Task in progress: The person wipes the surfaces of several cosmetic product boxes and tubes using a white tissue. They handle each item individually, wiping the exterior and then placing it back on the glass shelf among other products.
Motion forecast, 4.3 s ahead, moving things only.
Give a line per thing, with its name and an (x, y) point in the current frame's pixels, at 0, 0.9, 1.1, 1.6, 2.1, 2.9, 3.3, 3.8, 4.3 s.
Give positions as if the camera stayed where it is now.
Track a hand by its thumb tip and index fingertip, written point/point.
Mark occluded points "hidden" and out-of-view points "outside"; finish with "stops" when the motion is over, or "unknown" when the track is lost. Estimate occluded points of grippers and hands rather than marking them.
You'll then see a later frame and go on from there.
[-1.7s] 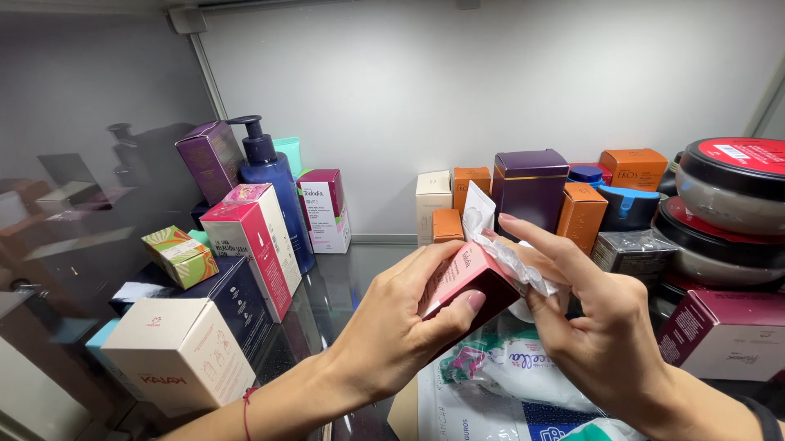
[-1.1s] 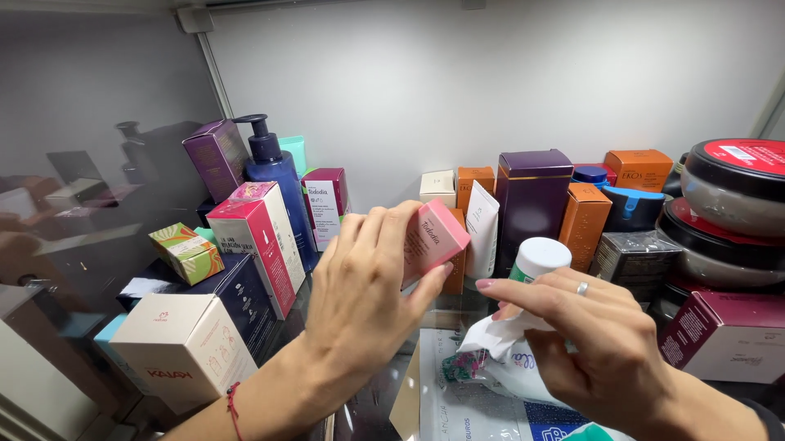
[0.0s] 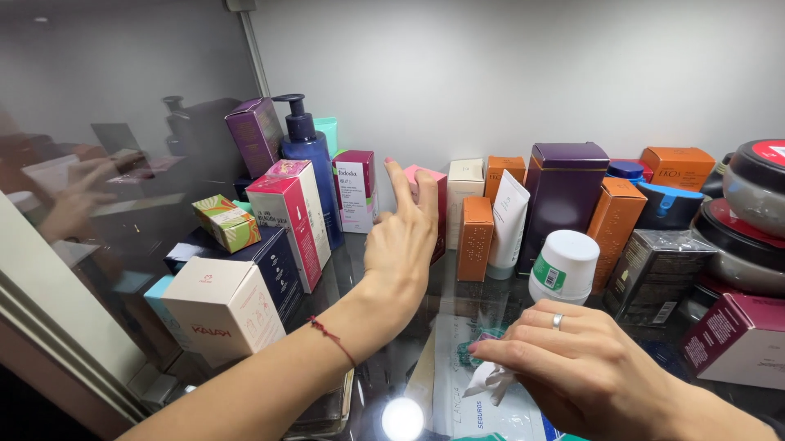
pink Tododia box: (434, 208) (433, 192) stops
white tissue: (489, 381) (492, 377) (489, 382) (489, 385) hidden hidden hidden (544, 334) (538, 342)
magenta, white and green Tododia box: (355, 191) (355, 191) (355, 191) hidden hidden (541, 293) (526, 297) (502, 279) (450, 273)
left hand: (401, 221)/(416, 179) (402, 183)/(399, 135) (390, 203)/(377, 149) (373, 192)/(369, 166) (381, 246)/(399, 209) (551, 384)/(540, 229) (547, 397)/(550, 232) (522, 286)/(514, 241) (540, 315)/(514, 253)
right hand: (517, 357)/(481, 351) (520, 354)/(485, 351) (513, 363)/(480, 353) (509, 369)/(479, 360) (510, 357)/(484, 354) (536, 335)/(510, 275) (520, 340)/(500, 287) (498, 335)/(504, 292) (497, 338)/(506, 311)

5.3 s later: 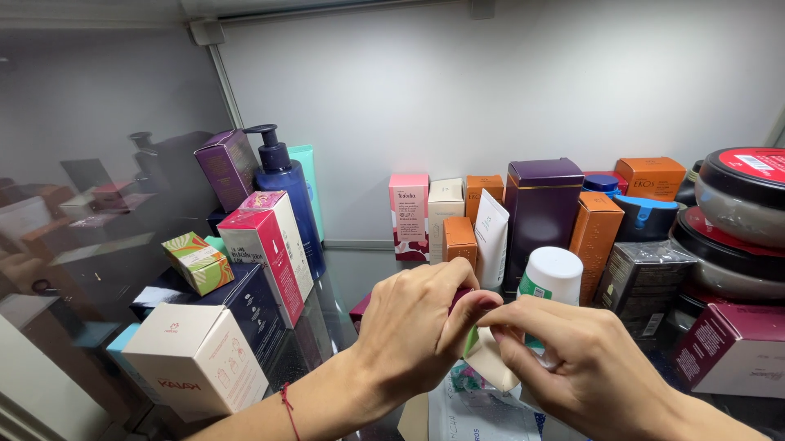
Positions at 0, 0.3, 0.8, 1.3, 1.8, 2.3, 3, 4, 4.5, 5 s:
white tissue: (546, 361) (555, 361) (543, 356) (532, 353) (551, 328) (574, 316) (583, 310) (566, 289) (517, 283) (474, 323)
magenta, white and green Tododia box: (423, 325) (426, 327) (423, 329) (426, 326) (431, 327) (427, 315) (428, 326) (443, 345) (445, 345) (457, 359)
pink and magenta hand cream tube: hidden hidden hidden hidden (490, 305) (522, 256) (531, 251) (494, 279) (467, 322) (484, 249)
left hand: (490, 290)/(468, 310) (485, 286)/(462, 305) (489, 293)/(462, 313) (507, 317)/(474, 324) (482, 278)/(454, 301) (484, 275)/(449, 298) (535, 335)/(463, 317) (506, 283)/(514, 291) (486, 264)/(501, 295) (459, 237)/(498, 254)
right hand: (496, 339)/(481, 331) (498, 343)/(490, 347) (500, 344)/(490, 335) (498, 348)/(512, 351) (497, 315)/(498, 304) (581, 223)/(561, 215) (606, 205)/(571, 214) (587, 227)/(541, 214) (554, 289)/(501, 271) (518, 327)/(462, 297)

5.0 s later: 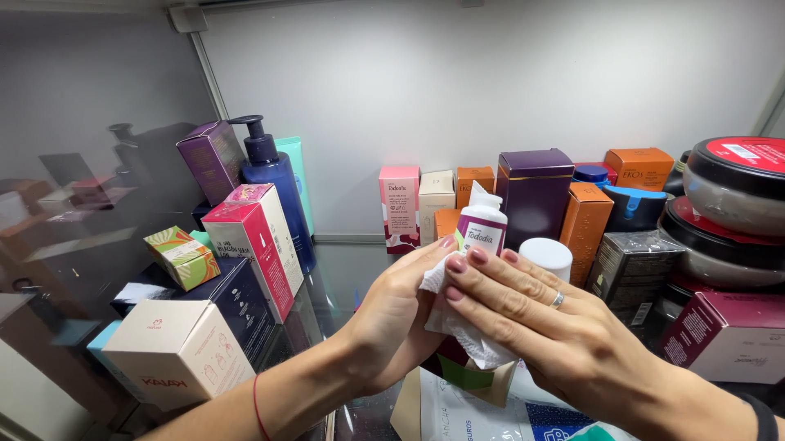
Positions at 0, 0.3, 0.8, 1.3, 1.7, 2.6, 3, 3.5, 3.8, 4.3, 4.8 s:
white tissue: (469, 321) (453, 354) (489, 280) (454, 349) (488, 358) (508, 264) (522, 267) (536, 279) (535, 280) (545, 277) (502, 274)
pink and magenta hand cream tube: (478, 245) (457, 251) (462, 280) (457, 244) (447, 242) (467, 273) (466, 273) (468, 285) (462, 275) (476, 264) (472, 287)
left hand: (453, 233)/(493, 250) (434, 224)/(470, 217) (455, 240)/(476, 235) (434, 220)/(465, 215) (424, 217)/(458, 208) (455, 235)/(489, 232) (451, 235)/(485, 221) (456, 235)/(481, 268) (504, 291)/(488, 237) (475, 253)/(499, 267) (464, 245)/(499, 230)
right hand: (513, 325)/(457, 294) (487, 366)/(440, 337) (533, 299)/(487, 252) (485, 359)/(439, 330) (505, 355)/(468, 328) (559, 291)/(505, 232) (545, 284)/(504, 241) (560, 281)/(512, 234) (555, 285)/(510, 238) (574, 280)/(519, 234) (563, 289)/(490, 247)

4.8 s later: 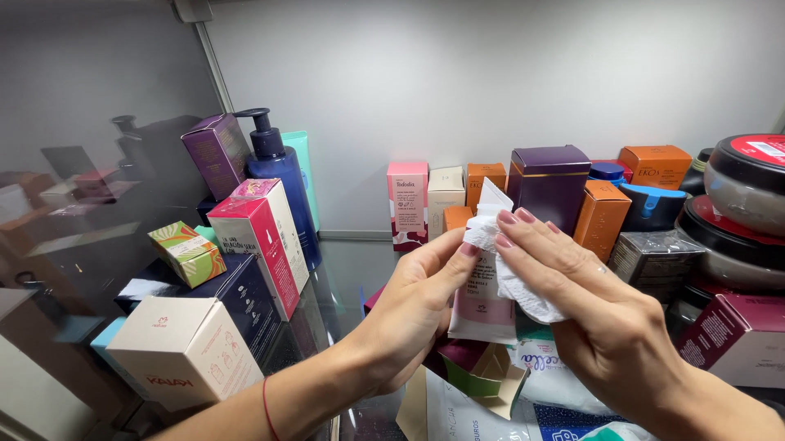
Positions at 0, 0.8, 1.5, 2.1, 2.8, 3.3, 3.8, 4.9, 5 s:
white tissue: (515, 272) (512, 354) (483, 288) (559, 262) (598, 281) (683, 243) (626, 245) (571, 287) (575, 284)
magenta, white and green Tododia box: (460, 358) (459, 349) (465, 363) (462, 355) (465, 357) (447, 343) (460, 261) (482, 266) (485, 266)
pink and magenta hand cream tube: (483, 284) (455, 253) (469, 300) (484, 289) (509, 287) (567, 275) (544, 206) (490, 265) hidden
left hand: (476, 242)/(510, 226) (438, 218)/(479, 228) (476, 235)/(514, 253) (515, 277)/(524, 244) (541, 341)/(491, 193) (453, 403)/(493, 302) (470, 294)/(465, 227) (490, 300)/(494, 226) (490, 298)/(490, 249)
right hand: (577, 287)/(503, 244) (509, 345)/(471, 318) (543, 325)/(489, 283) (579, 277)/(526, 223) (558, 257)/(540, 251) (664, 188)/(634, 213) (642, 187)/(633, 189) (513, 283)/(535, 238) (512, 286)/(546, 221)

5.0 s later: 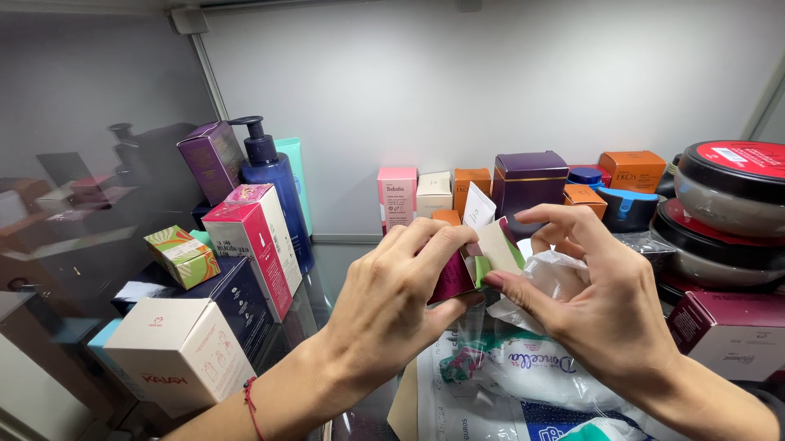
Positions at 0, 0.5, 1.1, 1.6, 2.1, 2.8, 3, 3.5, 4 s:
white tissue: (549, 279) (524, 287) (521, 300) (500, 259) (496, 289) (458, 333) (440, 361) (481, 278) (464, 363)
magenta, white and green Tododia box: (466, 263) (453, 271) (450, 269) (455, 278) (457, 262) (445, 251) (444, 260) (455, 318) (423, 276)
left hand: (472, 294)/(470, 248) (479, 302)/(457, 238) (483, 290)/(460, 243) (482, 302)/(462, 260) (468, 264)/(461, 248) (420, 211)/(428, 207) (403, 208)/(431, 206) (447, 231)/(470, 233) (401, 211)/(470, 235)
right hand: (492, 283)/(523, 221) (483, 313)/(465, 264) (501, 303)/(479, 241) (539, 274)/(485, 244) (543, 288)/(490, 275) (495, 350)/(456, 324) (503, 387)/(441, 359) (523, 292)/(477, 250) (494, 372)/(447, 327)

